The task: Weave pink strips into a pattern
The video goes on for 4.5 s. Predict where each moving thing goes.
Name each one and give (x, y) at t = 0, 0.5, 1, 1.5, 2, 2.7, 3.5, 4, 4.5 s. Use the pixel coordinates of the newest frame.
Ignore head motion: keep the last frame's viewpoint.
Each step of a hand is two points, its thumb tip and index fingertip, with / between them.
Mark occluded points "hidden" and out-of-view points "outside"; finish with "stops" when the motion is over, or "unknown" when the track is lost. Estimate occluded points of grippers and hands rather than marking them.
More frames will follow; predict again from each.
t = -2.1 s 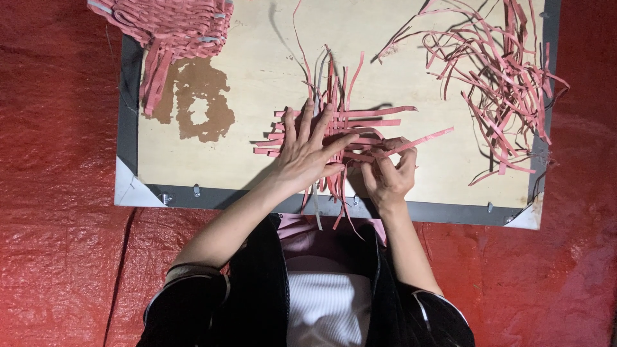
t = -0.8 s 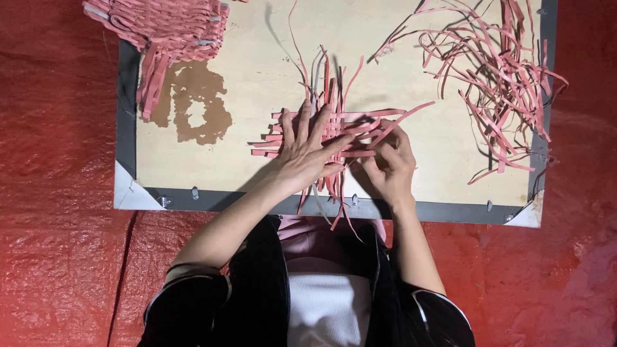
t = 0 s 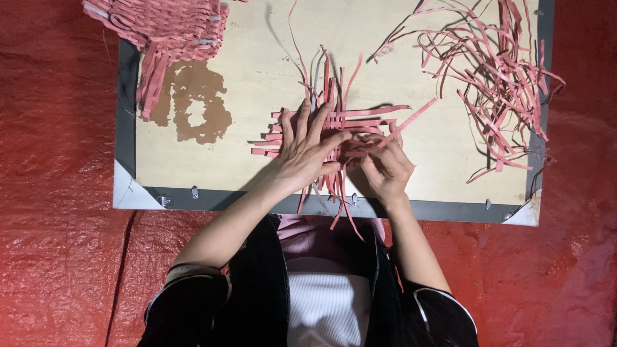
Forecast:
long pink strip: (378, 147) (379, 141) (364, 137) (351, 138) stops
right hand: (362, 151)/(363, 153) (373, 146)/(378, 140) (365, 135)/(368, 136) (350, 127)/(356, 126) (366, 120)/(377, 130) (368, 119)/(369, 128) (361, 148)/(377, 145) (371, 142)/(384, 143) (379, 118)/(384, 112)

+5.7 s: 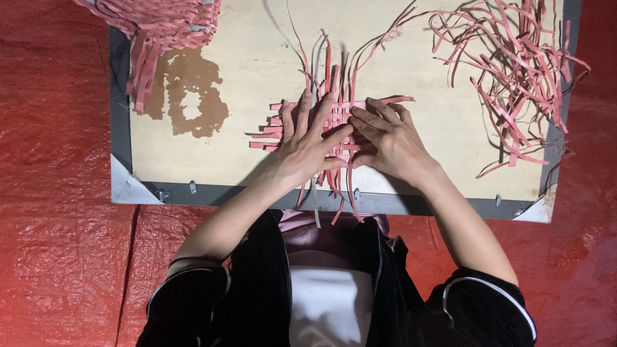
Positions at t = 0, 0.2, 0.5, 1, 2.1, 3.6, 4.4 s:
left hand: (345, 164)/(353, 127) (351, 164)/(348, 129) (351, 164)/(348, 129) (350, 170)/(348, 129) (306, 156)/(305, 116) (317, 160)/(312, 133) (314, 160)/(309, 135)
right hand: (354, 167)/(353, 120) (349, 165)/(352, 119) (352, 160)/(355, 113) (347, 161)/(349, 111) (351, 159)/(350, 128) (348, 160)/(342, 129) (346, 165)/(349, 134)

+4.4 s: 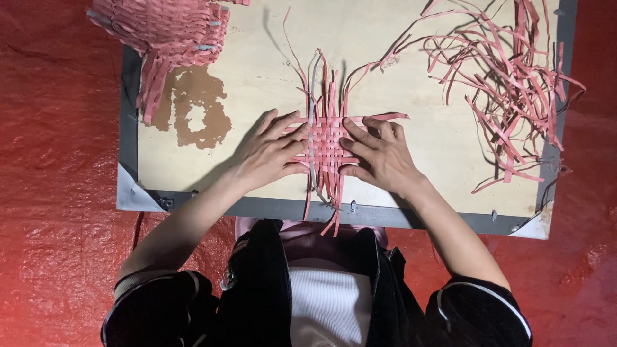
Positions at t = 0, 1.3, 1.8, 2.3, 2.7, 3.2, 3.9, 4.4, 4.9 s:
left hand: (309, 169)/(305, 144) (304, 167)/(310, 129) (302, 167)/(310, 126) (303, 167)/(312, 126) (302, 167)/(309, 131) (302, 165)/(309, 129) (303, 166)/(310, 130) (300, 167)/(310, 131) (300, 168)/(309, 136)
right hand: (341, 175)/(344, 144) (343, 166)/(343, 132) (344, 160)/(336, 118) (340, 164)/(330, 121) (339, 164)/(338, 133) (344, 185)/(336, 141) (342, 172)/(338, 144) (344, 173)/(346, 147) (342, 172)/(344, 148)

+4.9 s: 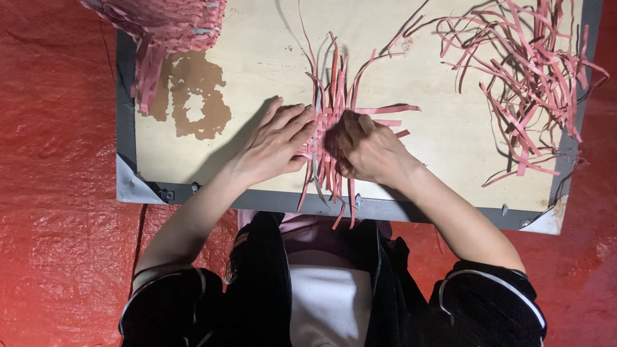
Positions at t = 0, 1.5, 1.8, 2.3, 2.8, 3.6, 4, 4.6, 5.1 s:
left hand: (303, 159)/(313, 126) (309, 156)/(310, 129) (307, 157)/(310, 129) (308, 157)/(310, 130) (307, 157)/(309, 130) (308, 155)/(324, 102) stops
right hand: (347, 164)/(349, 139) (349, 155)/(351, 142) (346, 156)/(353, 135) (345, 157)/(352, 135) (345, 158)/(349, 119) (349, 158)/(346, 106) (344, 154)/(350, 117) stops

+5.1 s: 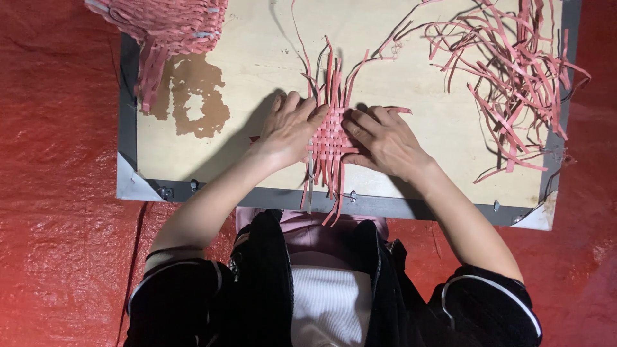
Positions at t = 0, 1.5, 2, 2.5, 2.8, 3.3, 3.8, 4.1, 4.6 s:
left hand: (305, 158)/(324, 110) (320, 130)/(342, 131) (330, 129)/(341, 138) (332, 133)/(343, 136) (333, 134)/(344, 133) (335, 135)/(353, 132) (329, 127)/(341, 110) (329, 127)/(341, 114) (329, 118)/(333, 110)

